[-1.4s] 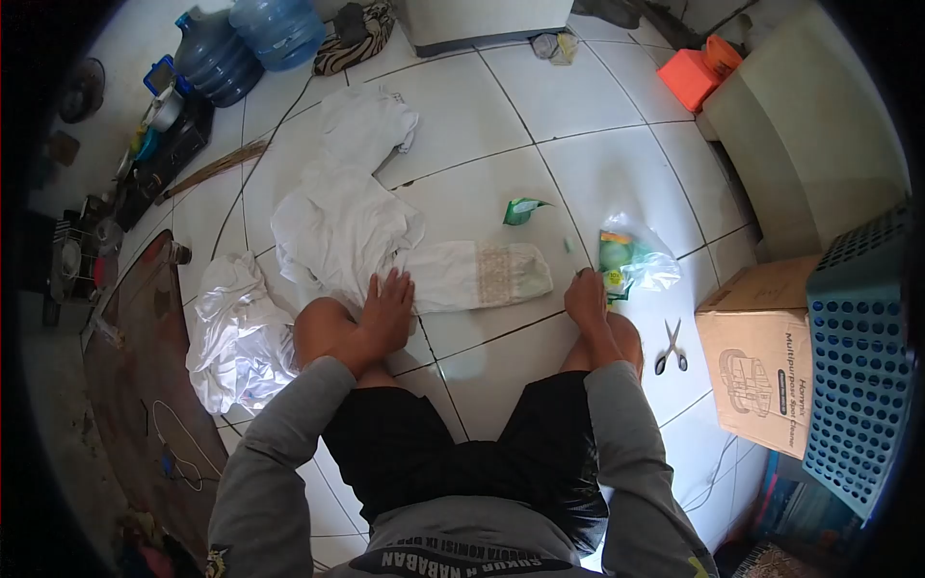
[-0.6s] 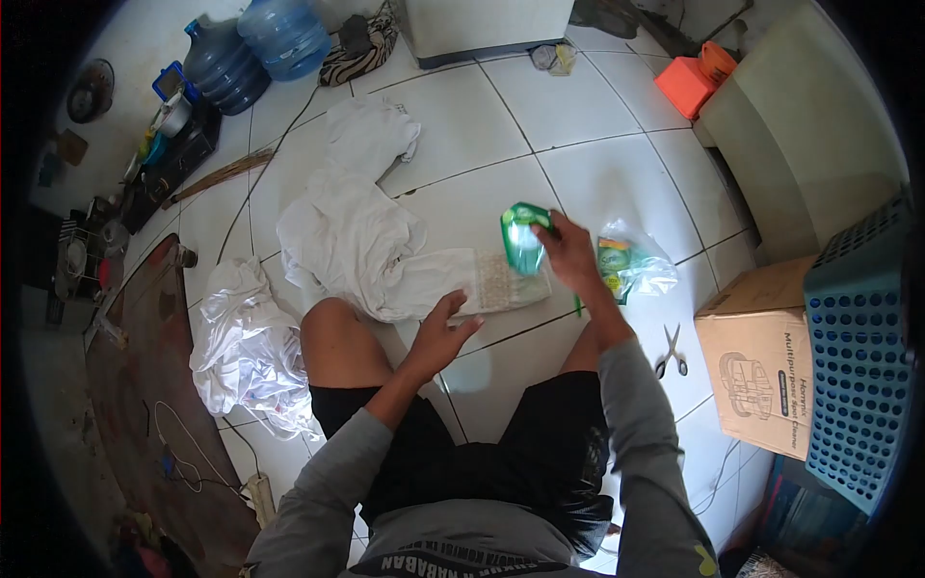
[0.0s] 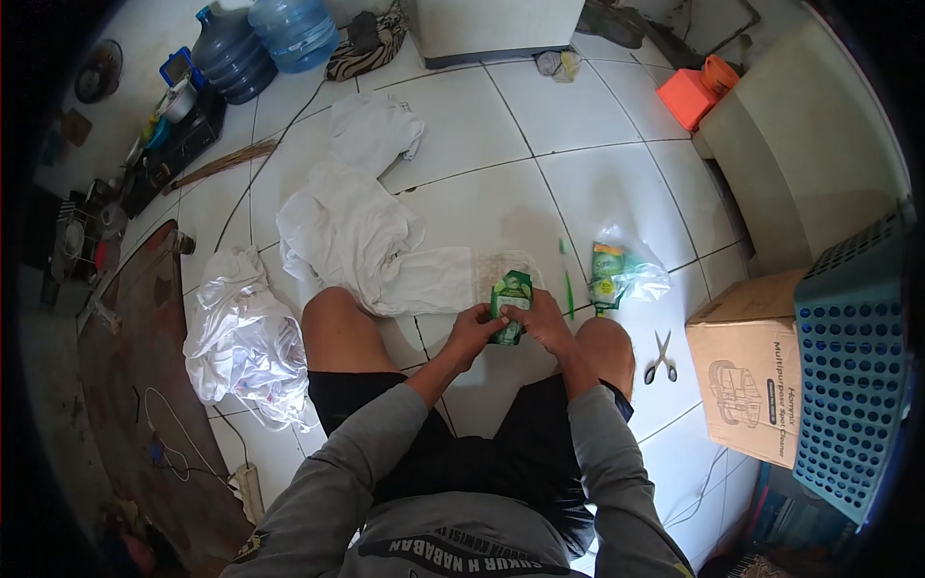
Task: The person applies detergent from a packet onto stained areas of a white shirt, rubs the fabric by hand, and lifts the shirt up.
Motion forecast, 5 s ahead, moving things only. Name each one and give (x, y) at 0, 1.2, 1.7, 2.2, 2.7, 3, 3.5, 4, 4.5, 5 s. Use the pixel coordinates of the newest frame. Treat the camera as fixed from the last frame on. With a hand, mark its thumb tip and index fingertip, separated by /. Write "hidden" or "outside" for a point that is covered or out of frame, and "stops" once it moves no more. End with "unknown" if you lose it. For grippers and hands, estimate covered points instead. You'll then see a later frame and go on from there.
green detergent pouch: (509, 306) (474, 288) (502, 300) (497, 303) (478, 306) (474, 308) (498, 317) (519, 259) (523, 197) (523, 197)
left hand: (507, 316)/(505, 311) (464, 288)/(466, 295) (478, 298)/(467, 293) (485, 304)/(483, 308) (468, 307)/(464, 310) (465, 308)/(461, 309) (451, 300)/(440, 263) (449, 312)/(432, 254) (453, 325)/(432, 262) (441, 302)/(424, 255)
right hand: (505, 309)/(508, 301) (464, 280)/(469, 283) (494, 294)/(499, 299) (486, 298)/(488, 300) (468, 297)/(474, 299) (462, 291)/(474, 294) (490, 305)/(510, 308) (510, 244)/(531, 261) (537, 220)/(556, 200) (552, 274)/(553, 272)

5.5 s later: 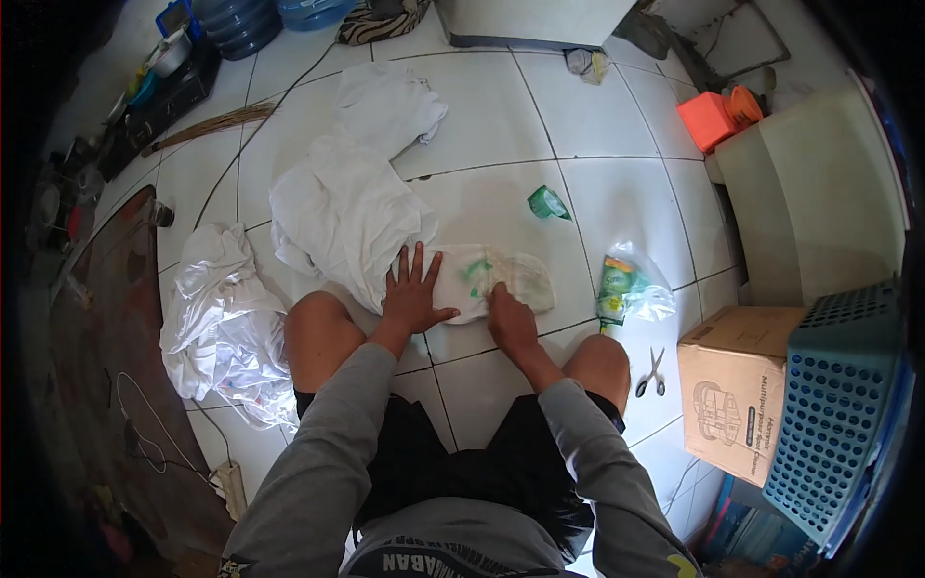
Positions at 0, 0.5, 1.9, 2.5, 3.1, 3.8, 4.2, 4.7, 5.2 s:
green toothbrush: (490, 280) (485, 268) (497, 286) (534, 277) (517, 277) (516, 270) (501, 266) (509, 270) (528, 287)
right hand: (492, 296)/(501, 297) (488, 282)/(494, 282) (495, 306)/(501, 302) (522, 295)/(530, 295) (514, 287)/(519, 288) (511, 282)/(516, 286) (502, 274)/(505, 275) (509, 287)/(513, 288) (532, 291)/(539, 292)

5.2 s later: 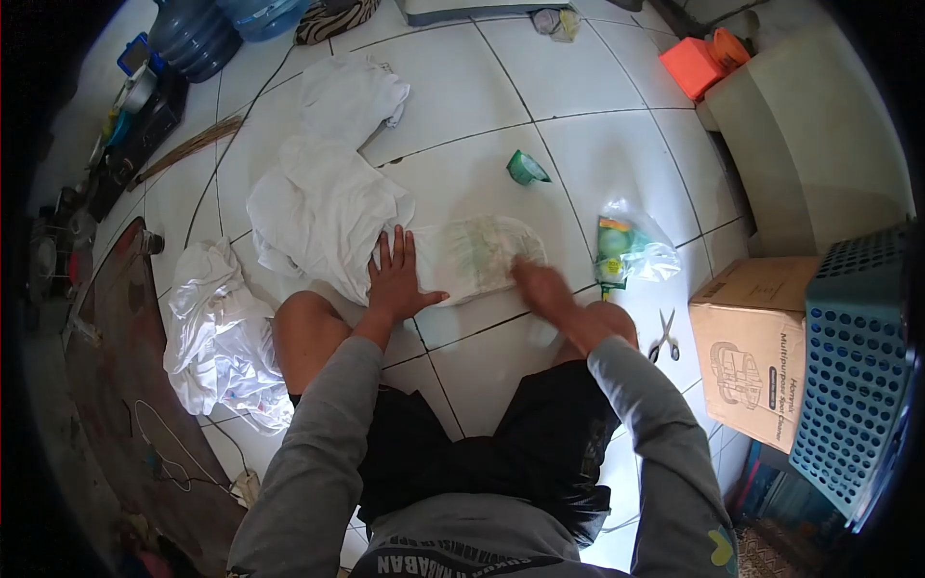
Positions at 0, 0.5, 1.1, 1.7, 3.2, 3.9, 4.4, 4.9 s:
green detergent pouch: (526, 169) (526, 169) (526, 169) (529, 174) (515, 293) (515, 290) (538, 167) (539, 169)
green toothbrush: (513, 259) (527, 267) (577, 251) (584, 238) (584, 238) (584, 238) (584, 238) (575, 235)
right hand: (520, 263)/(528, 263) (529, 278)/(537, 274) (583, 255)/(592, 250) (535, 174)/(537, 172) (514, 271)/(521, 280) (511, 267)/(522, 276) (541, 170)/(551, 169) (571, 246)/(572, 241)

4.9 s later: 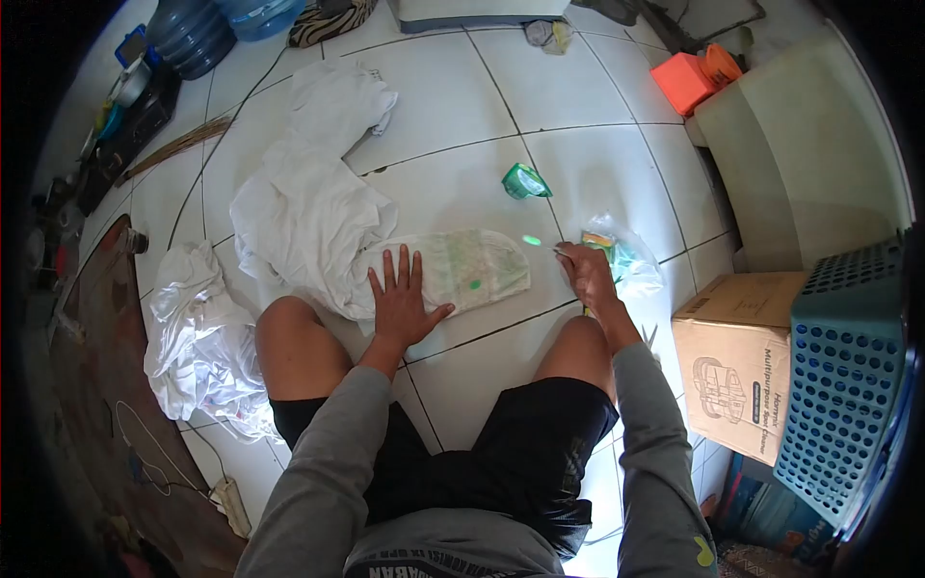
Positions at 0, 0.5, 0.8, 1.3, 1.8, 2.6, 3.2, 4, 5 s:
green toothbrush: (558, 250) (500, 292) (505, 289) (494, 294) (488, 281) (496, 244) (462, 292) (504, 293) (508, 267)
right hand: (554, 261)/(554, 256) (505, 297)/(513, 296) (508, 292)/(520, 294) (497, 297)/(511, 305) (492, 281)/(504, 292) (498, 243)/(507, 264) (470, 280)/(486, 290) (506, 293)/(523, 299) (514, 263)/(526, 276)

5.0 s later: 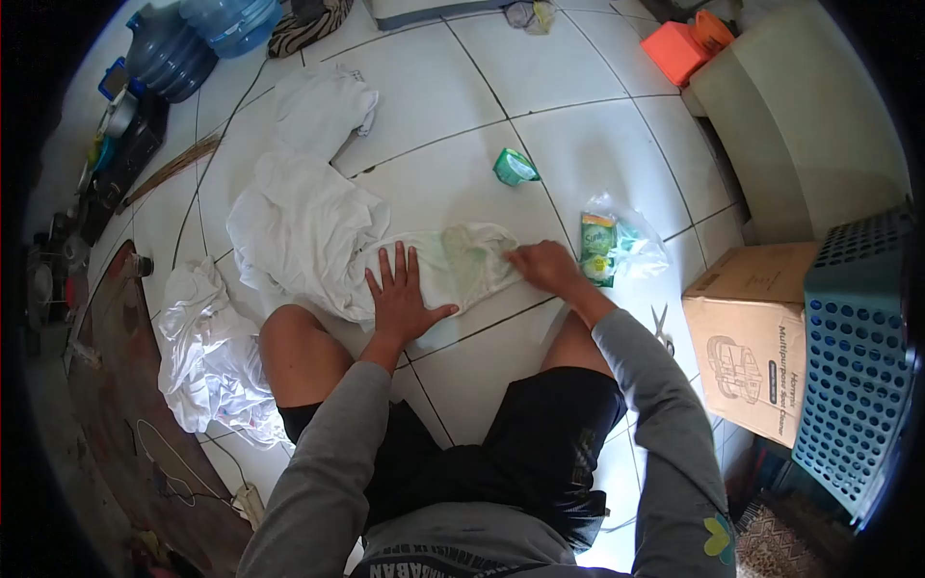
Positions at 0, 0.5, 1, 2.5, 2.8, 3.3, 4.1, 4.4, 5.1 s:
green toothbrush: (504, 256) (489, 252) (437, 266) (514, 259) (533, 244) (546, 219) (522, 250) (499, 276) (505, 246)
stained white shirt: (330, 241) (330, 241) (330, 241) (340, 238) (332, 233) (362, 256) stops
right hand: (510, 251)/(526, 263) (490, 257)/(511, 268) (441, 264)/(465, 277) (509, 283)/(515, 260) (540, 264)/(545, 262) (539, 226)/(546, 227) (522, 264)/(524, 266) (518, 283)/(516, 278) (505, 270)/(505, 269)

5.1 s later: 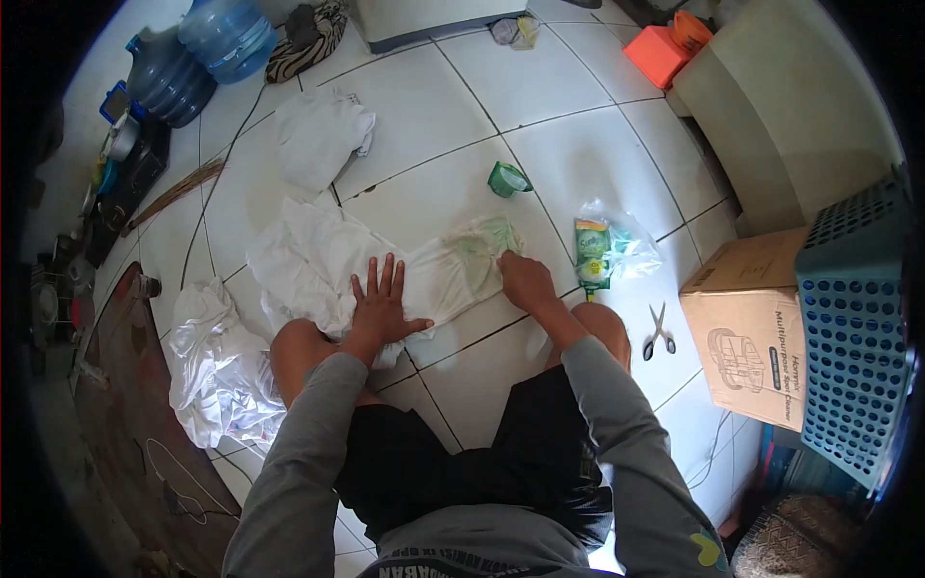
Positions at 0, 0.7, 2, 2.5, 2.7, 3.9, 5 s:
green detergent pouch: (507, 181) (507, 181) (472, 304) (473, 301) (476, 304) (474, 306) (485, 276)
green toothbrush: (503, 254) (555, 273) stops
left hand: (430, 326)/(396, 262) (430, 327)/(396, 262) (463, 301)/(464, 305) (469, 304)/(468, 309) (465, 306)/(465, 311) (470, 309)/(468, 313) (456, 297)/(445, 299)
right hand: (505, 278)/(504, 277) (531, 212)/(540, 201) (467, 304)/(478, 307) (465, 286)/(482, 295) (476, 285)/(491, 299) (463, 302)/(463, 302) (477, 253)/(498, 267)

